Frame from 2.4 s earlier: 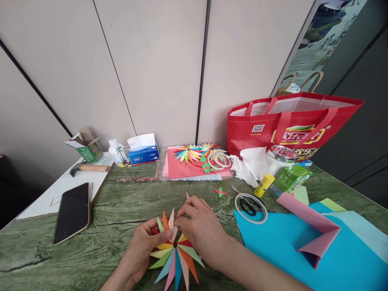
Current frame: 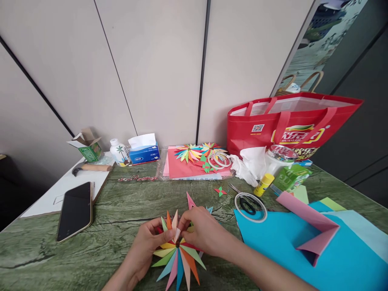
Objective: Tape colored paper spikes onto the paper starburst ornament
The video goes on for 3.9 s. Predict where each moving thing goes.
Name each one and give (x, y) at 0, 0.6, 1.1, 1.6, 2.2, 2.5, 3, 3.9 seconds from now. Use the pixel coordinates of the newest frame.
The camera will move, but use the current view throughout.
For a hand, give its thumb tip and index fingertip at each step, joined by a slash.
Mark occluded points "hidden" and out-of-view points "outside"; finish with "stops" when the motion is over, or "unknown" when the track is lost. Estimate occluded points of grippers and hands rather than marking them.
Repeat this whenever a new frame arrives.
left hand: (178, 232)/(177, 229) (178, 230)/(177, 228) (179, 229)/(177, 230) (176, 226)/(174, 232) (176, 227)/(174, 230) (179, 243)/(177, 227) stops
right hand: (185, 233)/(176, 237) (182, 238)/(179, 241) (182, 233)/(184, 242) (183, 232)/(179, 236) (178, 236)/(178, 236) (181, 232)/(177, 233) (181, 236)/(175, 237) (177, 234)/(176, 238)

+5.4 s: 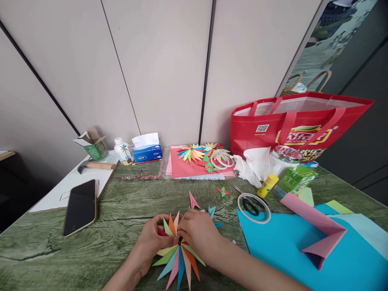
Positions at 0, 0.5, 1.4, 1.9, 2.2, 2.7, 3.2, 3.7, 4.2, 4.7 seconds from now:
right hand: (180, 232)/(182, 236) (181, 230)/(181, 231) (181, 230)/(181, 233) (183, 235)/(180, 232) (186, 236)/(182, 234) (184, 234)/(183, 234) (183, 225)/(183, 227) (180, 232)/(180, 232) (190, 226)/(186, 230) (197, 227)/(192, 229)

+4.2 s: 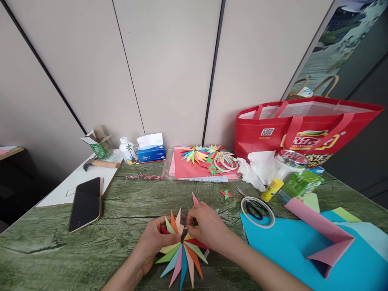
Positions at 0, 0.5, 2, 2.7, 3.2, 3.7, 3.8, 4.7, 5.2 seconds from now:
blue paper spike: (220, 227) (220, 227) (220, 227) (220, 227) (213, 229) (202, 199) (199, 201) (187, 211) (184, 218)
green paper spike: hidden (189, 217) hidden (198, 209) (198, 216) (198, 216) (198, 216) hidden hidden
left hand: (183, 239)/(180, 227) (184, 237)/(179, 227) (180, 231)/(179, 225) (181, 232)/(180, 225) (181, 233)/(180, 227) (181, 232)/(179, 226) (180, 233)/(179, 226) (182, 228)/(181, 220) (183, 230)/(181, 222)
right hand: (193, 227)/(189, 231) (200, 227)/(195, 230) (195, 218)/(188, 223) (198, 213)/(194, 197) (221, 226)/(214, 219) (204, 208)/(200, 204) (202, 208)/(198, 199) (185, 209)/(190, 213) (181, 219)/(187, 217)

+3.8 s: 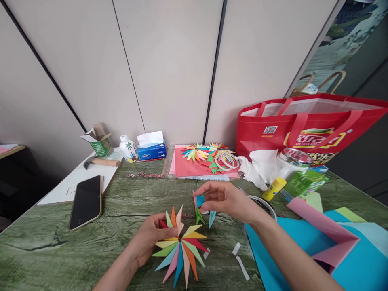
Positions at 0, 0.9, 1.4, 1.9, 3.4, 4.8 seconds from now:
blue paper spike: (200, 200) (188, 211) (184, 218) (183, 216) (183, 228) (181, 220)
right hand: (203, 208)/(198, 198) (185, 208)/(191, 212) (181, 218)/(187, 216) (179, 223)/(183, 209) (185, 235)/(183, 227) (186, 227)/(181, 220)

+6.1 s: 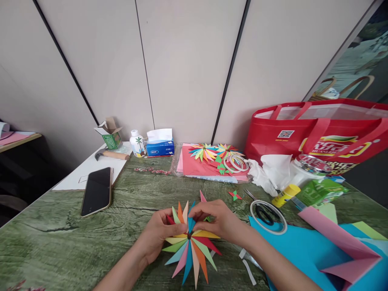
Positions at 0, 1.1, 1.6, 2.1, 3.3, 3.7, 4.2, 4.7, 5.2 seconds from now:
blue paper spike: (192, 220) (190, 211) (189, 213) (189, 212) (192, 213) (193, 215) (194, 217) stops
left hand: (189, 228)/(187, 221) (188, 221)/(186, 217) (187, 221)/(185, 219) (188, 221)/(184, 219) (186, 220)/(183, 219) (188, 223)/(185, 222) (190, 225)/(186, 223) (192, 229)/(186, 224) (192, 229)/(186, 224)
right hand: (193, 230)/(190, 223) (190, 223)/(193, 219) (190, 226)/(191, 223) (188, 224)/(192, 224) (190, 229)/(191, 212) (189, 231)/(190, 217) (191, 231)/(188, 218) stops

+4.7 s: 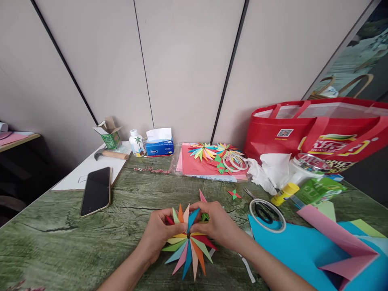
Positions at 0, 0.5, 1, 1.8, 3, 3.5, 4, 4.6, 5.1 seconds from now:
multicolored paper starburst: (189, 235) (189, 236) (187, 234) (180, 226) (175, 222) (185, 236) (190, 239) (189, 239) (190, 230)
blue paper spike: (193, 217) (194, 218) (192, 215) (183, 206) (179, 202) (190, 216) (197, 218) (195, 215) (191, 210)
left hand: (191, 228)/(185, 223) (192, 228)/(186, 223) (190, 223)/(183, 220) (182, 217)/(178, 212) (177, 214)/(176, 209) (188, 229)/(183, 217) (194, 237)/(188, 218) (195, 234)/(189, 224) (191, 223)/(186, 219)
right hand: (190, 231)/(186, 217) (192, 233)/(187, 216) (189, 230)/(191, 229) (214, 207)/(208, 203) unknown

